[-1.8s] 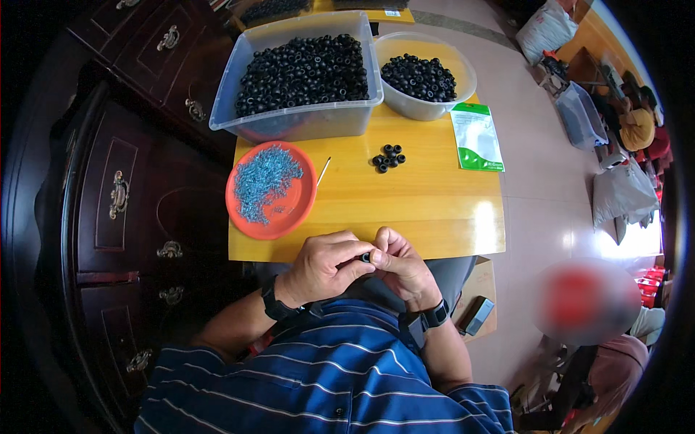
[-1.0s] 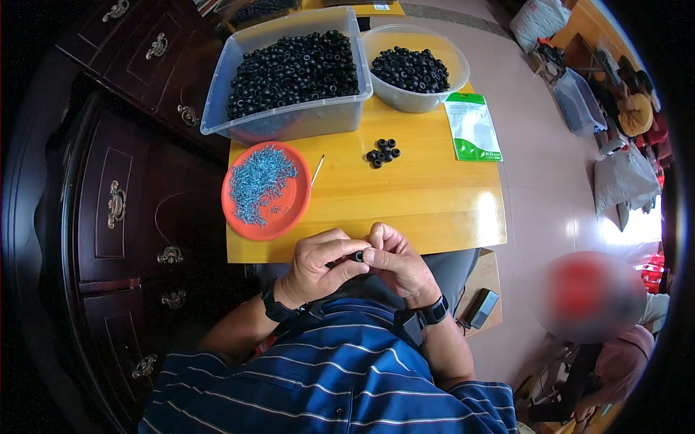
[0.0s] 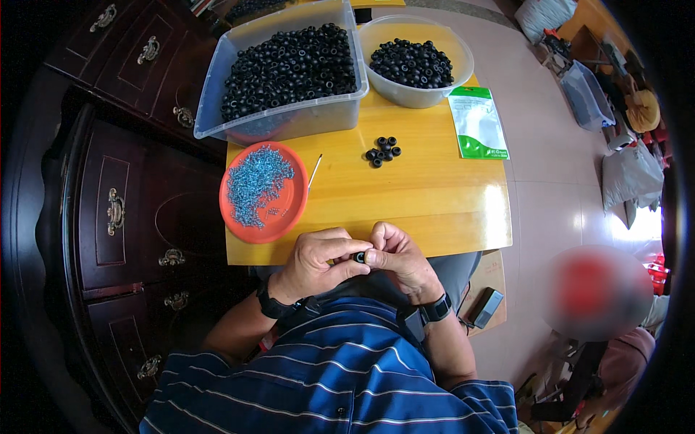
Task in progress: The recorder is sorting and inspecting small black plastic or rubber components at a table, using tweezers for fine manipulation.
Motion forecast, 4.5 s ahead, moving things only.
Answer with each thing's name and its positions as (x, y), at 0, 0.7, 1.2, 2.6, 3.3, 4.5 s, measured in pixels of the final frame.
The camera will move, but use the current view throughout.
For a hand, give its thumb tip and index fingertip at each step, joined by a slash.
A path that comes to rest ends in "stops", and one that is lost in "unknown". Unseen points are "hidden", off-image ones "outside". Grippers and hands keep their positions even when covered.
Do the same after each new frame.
small black ring: (359, 257) (354, 260) (369, 215) hidden hidden hidden
small black ring: hidden hidden hidden hidden (404, 203) (369, 233)
left hand: (365, 270)/(368, 249) (363, 272)/(360, 251) (352, 275)/(348, 251) (284, 213)/(282, 211) (290, 209)/(291, 205) (353, 226)/(358, 219)
right hand: (367, 253)/(379, 248) (361, 256)/(375, 252) (372, 211)/(386, 212) (388, 165)/(383, 151) (403, 210)/(405, 195) (371, 240)/(369, 224)

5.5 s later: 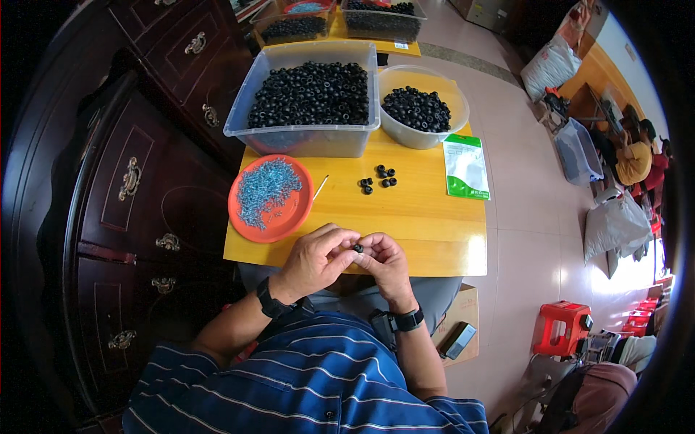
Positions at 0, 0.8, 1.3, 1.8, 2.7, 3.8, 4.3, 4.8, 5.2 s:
small black ring: (358, 248) (361, 253) (369, 249) (377, 245) (371, 248) (356, 242) (361, 241) stops
left hand: (351, 252)/(357, 235) (361, 259)/(364, 244) (361, 254)/(368, 241) (355, 204)/(358, 180) (364, 183)/(369, 177) (344, 243)/(347, 235) (345, 241)/(349, 233) (353, 242)/(355, 235) (357, 244)/(359, 235)
right hand: (356, 257)/(359, 244) (373, 243)/(358, 243) (379, 238)/(369, 238) (386, 240)/(377, 237) (383, 241)/(371, 239) (368, 241)/(356, 234) (367, 242)/(363, 234) (367, 245)/(364, 235) (375, 237)/(368, 234)

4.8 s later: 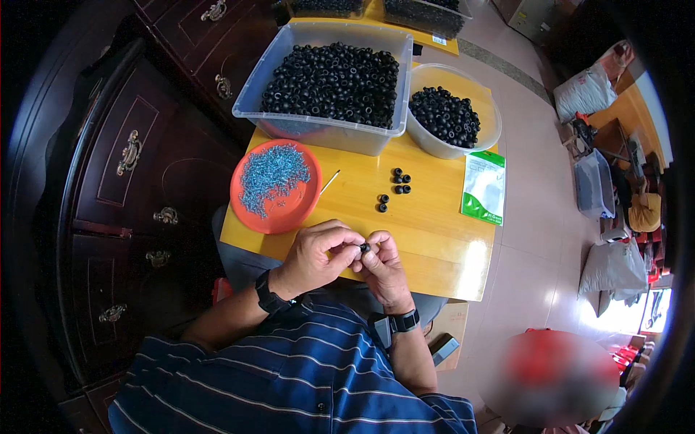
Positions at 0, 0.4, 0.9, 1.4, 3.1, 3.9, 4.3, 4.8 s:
left hand: (355, 248)/(358, 242) (359, 250)/(362, 242) (357, 249)/(359, 242) (358, 248)/(357, 243) (357, 266)/(357, 252) (361, 264)/(358, 250) (362, 259)/(355, 250) (364, 258)/(361, 249)
right hand: (369, 253)/(367, 240) (378, 245)/(371, 239) (377, 243)/(369, 238) (377, 240)/(372, 237) (361, 253)/(370, 255) (373, 240)/(369, 241) (368, 248)/(371, 251) (372, 246)/(373, 245)

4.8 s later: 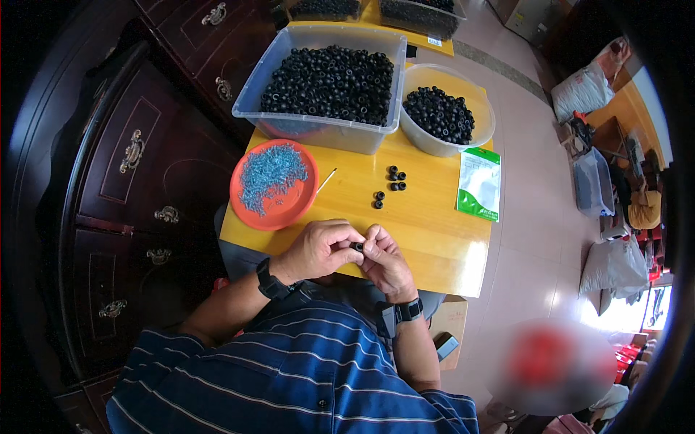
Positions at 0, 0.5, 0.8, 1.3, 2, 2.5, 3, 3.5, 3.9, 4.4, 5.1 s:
small black ring: (357, 246) (350, 250) (350, 251) (350, 251) (373, 229) hidden hidden hidden hidden hidden hidden
thin pick tool with blue band: (326, 180) (326, 180) (326, 180) (326, 180) (326, 180) (326, 180) (326, 192) (326, 203) (326, 213) (295, 259) (229, 180)
left hand: (360, 254)/(357, 244) (353, 257)/(353, 245) (352, 257)/(351, 247) (352, 259)/(349, 250) (338, 261)/(339, 246) (335, 257)/(332, 253) (336, 256)/(334, 254) (336, 254)/(333, 253) (326, 256)/(324, 255) (300, 267)/(294, 253) (223, 183)/(226, 183)
right hand: (368, 242)/(369, 242) (359, 245)/(364, 245) (359, 246)/(363, 246) (357, 244)/(363, 245) (379, 225)/(385, 226) (453, 123)/(461, 116) (341, 183)/(336, 174) (340, 194)/(340, 189) (353, 206)/(353, 201) (318, 249)/(318, 244) (339, 230)/(340, 226)

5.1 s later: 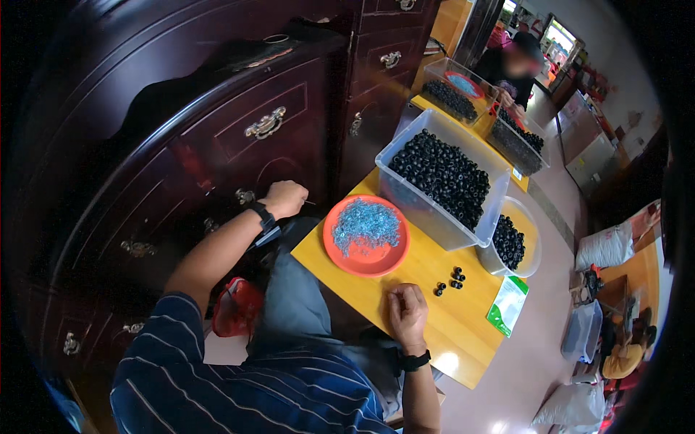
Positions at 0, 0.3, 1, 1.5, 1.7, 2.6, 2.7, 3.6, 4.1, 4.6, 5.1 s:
thin pick tool with blue band: (308, 202) hidden hidden hidden hidden hidden hidden hidden (409, 287) (400, 289) (402, 290)
left hand: (299, 200)/(300, 202) (315, 213)/(314, 214) (303, 213)/(303, 214) (303, 220)/(308, 218) (309, 222)/(311, 219) (309, 219)/(308, 218) (308, 218)/(307, 219) (289, 230)/(289, 226) (390, 307)/(402, 293) (382, 315)/(395, 299) (387, 327)/(399, 315)
right hand: (393, 296)/(396, 294) (392, 297)/(394, 296) (386, 296)/(391, 294) (387, 295)/(391, 294) (387, 296)/(391, 295) (386, 296)/(389, 294) (386, 298)/(389, 296) (388, 294)/(390, 293) (402, 293)/(393, 295) (410, 274)/(409, 281) (411, 272)/(415, 280)

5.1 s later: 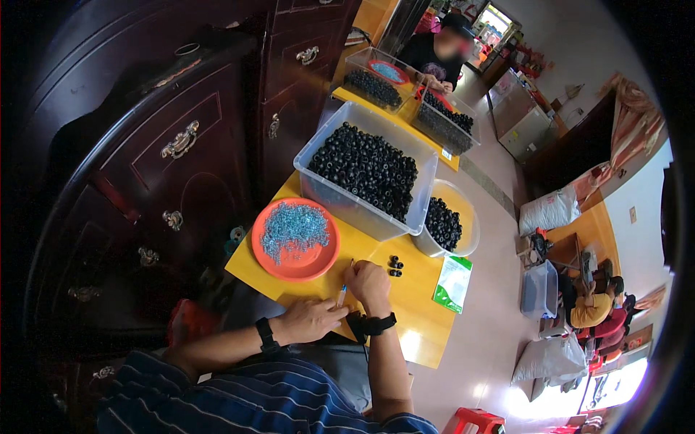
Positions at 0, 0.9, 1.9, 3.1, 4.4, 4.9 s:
handful of black rings: hidden hidden hidden (382, 203) (414, 185) (425, 277)
left hand: (337, 326)/(345, 312) (329, 322)/(332, 314) (328, 325)/(330, 319) (328, 324)/(331, 318) (355, 319)/(357, 282) (375, 321)/(371, 271)
right hand: (350, 268)/(356, 274) (399, 198)/(400, 201) (361, 193)/(367, 196) (362, 204)/(363, 210) (411, 163)/(404, 169) (428, 257)/(423, 257)

